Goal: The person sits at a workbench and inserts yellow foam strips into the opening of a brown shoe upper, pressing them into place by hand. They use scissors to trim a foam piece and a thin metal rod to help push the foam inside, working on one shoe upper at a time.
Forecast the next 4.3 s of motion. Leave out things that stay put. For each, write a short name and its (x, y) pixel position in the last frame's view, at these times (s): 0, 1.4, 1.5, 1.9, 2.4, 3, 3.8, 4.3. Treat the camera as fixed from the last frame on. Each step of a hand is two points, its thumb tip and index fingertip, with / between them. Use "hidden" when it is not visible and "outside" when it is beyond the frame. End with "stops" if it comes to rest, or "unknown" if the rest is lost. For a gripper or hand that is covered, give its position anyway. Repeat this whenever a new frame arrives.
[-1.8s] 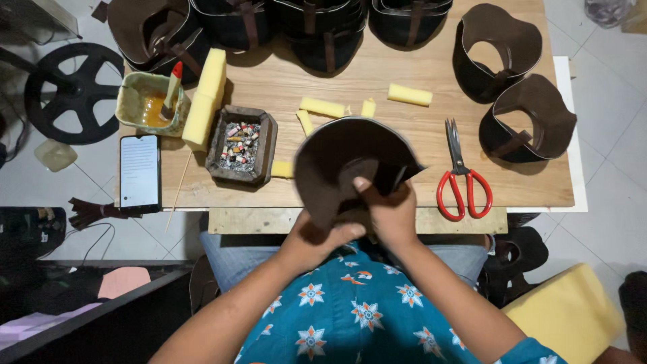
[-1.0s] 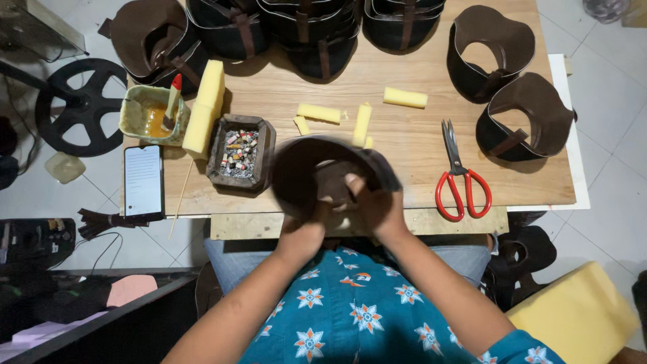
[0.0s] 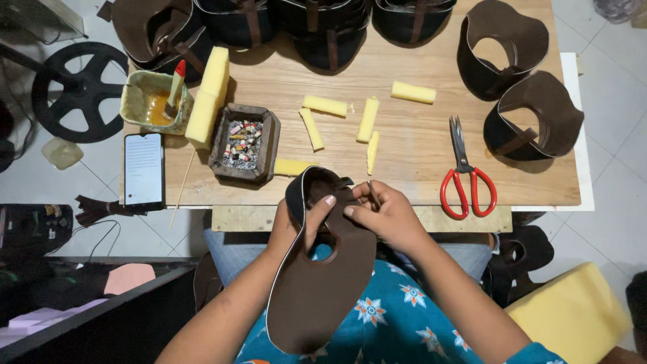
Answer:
brown and black shoe upper: (318, 263) (317, 261) (328, 258) (331, 259) (316, 249) (295, 248) (307, 243) (344, 181)
thin metal rod: (372, 193) hidden hidden hidden hidden hidden hidden (401, 177)
left hand: (333, 199)/(333, 192) (322, 199)/(321, 196) (324, 204)/(322, 196) (332, 208)/(330, 199) (341, 222)/(339, 199) (335, 227)/(335, 207) (337, 219)/(336, 199) (335, 207)/(337, 183)
right hand: (350, 212)/(355, 203) (340, 224)/(342, 211) (341, 218)/(348, 200) (339, 219)/(345, 209) (344, 215)/(344, 209) (356, 197)/(353, 191) (345, 214)/(346, 212) (367, 186)/(366, 177)

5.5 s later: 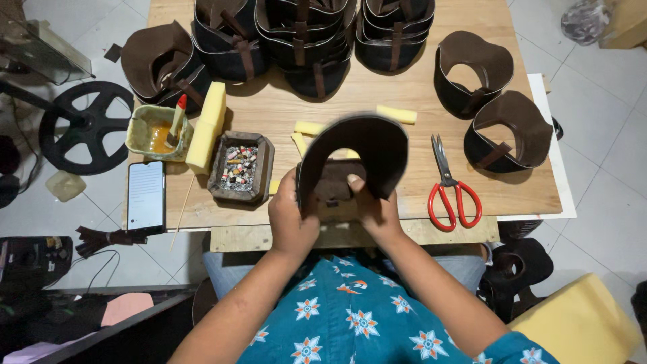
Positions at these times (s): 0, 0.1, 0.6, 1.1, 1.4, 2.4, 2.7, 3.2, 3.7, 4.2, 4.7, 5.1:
brown and black shoe upper: (352, 157) (358, 155) (373, 180) (367, 221) (408, 247) (280, 243) (286, 224) (292, 222) (287, 227) (286, 228) (293, 230) (289, 236)
thin metal rod: hidden hidden hidden (389, 178) (393, 183) (368, 204) (365, 206) (364, 209) (364, 210) (362, 212) (345, 215) (339, 215)
left hand: (310, 196)/(307, 164) (315, 206)/(311, 167) (307, 207)/(298, 166) (320, 196)/(310, 177) (334, 218)/(305, 175) (314, 211)/(314, 203) (343, 211)/(335, 207) (343, 213)/(341, 212) (345, 219)/(335, 218) (336, 219)/(335, 222) stops
right hand: (349, 179)/(351, 174) (346, 181)/(350, 167) (373, 178)/(365, 186) (353, 197)/(359, 178) (347, 201)/(358, 181) (345, 218)/(349, 213) (349, 217)/(344, 213) (343, 219)/(339, 216) (343, 219)/(338, 210) (338, 222)/(339, 211) (342, 221)/(346, 204) (340, 223)/(343, 206)

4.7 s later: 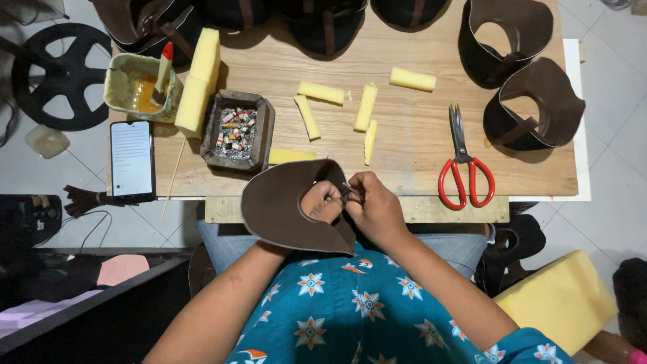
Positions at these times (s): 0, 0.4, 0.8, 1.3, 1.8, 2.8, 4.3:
brown and black shoe upper: (295, 205) (291, 211) (281, 215) (283, 209) (281, 213) (286, 214) (287, 189)
thin metal rod: (353, 191) (346, 191) (417, 195) (376, 204) (381, 206) (383, 202) (392, 213)
left hand: (346, 199)/(341, 199) (346, 200)/(341, 201) (329, 198)/(330, 204) (331, 195)/(332, 202) (327, 198)/(328, 205) (335, 199)/(328, 208) (325, 189)/(334, 182)
right hand: (348, 198)/(354, 179) (347, 199)/(351, 181) (395, 193)/(384, 191) (366, 204)/(364, 199) (370, 205)/(370, 204) (371, 201)/(364, 200) (371, 209)/(365, 208)

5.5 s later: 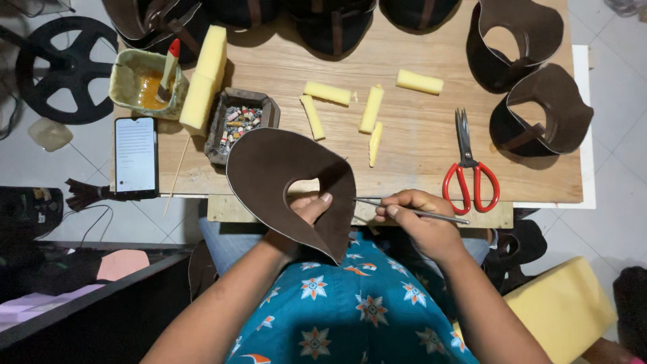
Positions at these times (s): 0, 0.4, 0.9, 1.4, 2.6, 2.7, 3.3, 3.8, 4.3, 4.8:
brown and black shoe upper: (290, 190) (294, 186) (294, 190) (290, 207) (291, 205) (289, 204) (286, 206) (266, 209) (264, 217) (267, 218)
thin metal rod: (412, 210) (402, 212) (399, 204) (411, 203) (417, 203) (417, 204) (416, 212) (403, 232) (397, 243) (413, 232)
left hand: (331, 194)/(343, 198) (333, 197)/(348, 200) (337, 188)/(344, 187) (340, 203)/(354, 188) (345, 218)/(357, 205) (344, 219)/(357, 206) (343, 217)/(355, 196) (334, 213)/(352, 202) (335, 214)/(351, 207) (341, 218)/(353, 208)
right hand: (393, 209)/(385, 206) (379, 211)/(371, 206) (376, 205)/(369, 202) (376, 202)/(371, 196) (389, 204)/(385, 205) (386, 207)/(382, 206) (382, 213)/(378, 211) (379, 227)/(374, 220) (368, 234)/(371, 228) (380, 221)/(379, 218)

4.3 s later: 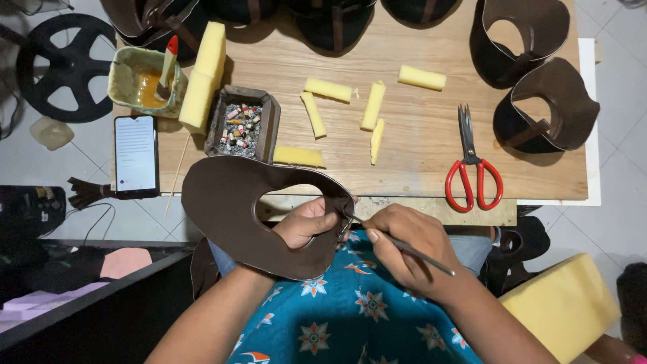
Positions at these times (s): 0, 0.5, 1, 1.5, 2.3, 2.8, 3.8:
brown and black shoe upper: (265, 216) (267, 218) (274, 216) (287, 197) (290, 200) (303, 229) (294, 210)
thin metal rod: (399, 244) (415, 232) (418, 209) (417, 210) (409, 171) (359, 192) (379, 169)
left hand: (336, 214)/(352, 206) (342, 218)/(354, 207) (346, 219)/(358, 208) (338, 208)/(354, 202) (337, 197)/(348, 187) (330, 202)/(335, 195) (359, 200)/(344, 199)
right hand: (370, 234)/(373, 228) (382, 220)/(381, 218) (389, 209)/(381, 210) (385, 208)/(375, 206) (394, 182)/(382, 182) (350, 208)/(361, 199) (362, 189)/(362, 183)

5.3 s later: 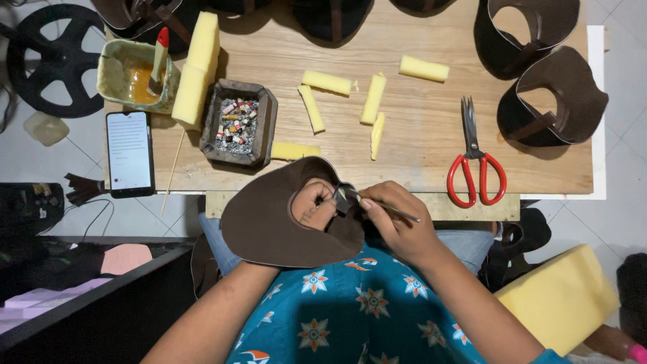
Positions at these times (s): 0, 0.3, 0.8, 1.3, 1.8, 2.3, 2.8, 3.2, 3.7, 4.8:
brown and black shoe upper: (287, 214) (287, 215) (289, 216) (292, 216) (294, 218) (272, 176) (291, 196) (283, 206) (258, 204) (259, 209)
thin metal rod: (387, 207) (385, 206) (389, 207) (383, 209) (396, 187) (400, 188) (399, 186) (413, 171) (413, 199) (386, 221)
left hand: (333, 203)/(329, 205) (330, 204)/(330, 207) (333, 207)/(329, 207) (338, 205)/(332, 204) (329, 195)/(330, 188) (328, 179)/(339, 176) (337, 190)/(346, 188) (330, 184)/(336, 181) (320, 179)/(333, 189) (325, 185)/(336, 196)
right hand: (367, 204)/(362, 199) (366, 205)/(363, 203) (370, 204)/(365, 200) (363, 207)/(358, 201) (383, 184)/(374, 185) (386, 187)/(377, 183) (380, 186)/(369, 185) (397, 173)/(385, 177) (405, 199)/(389, 192) (366, 216)/(364, 212)

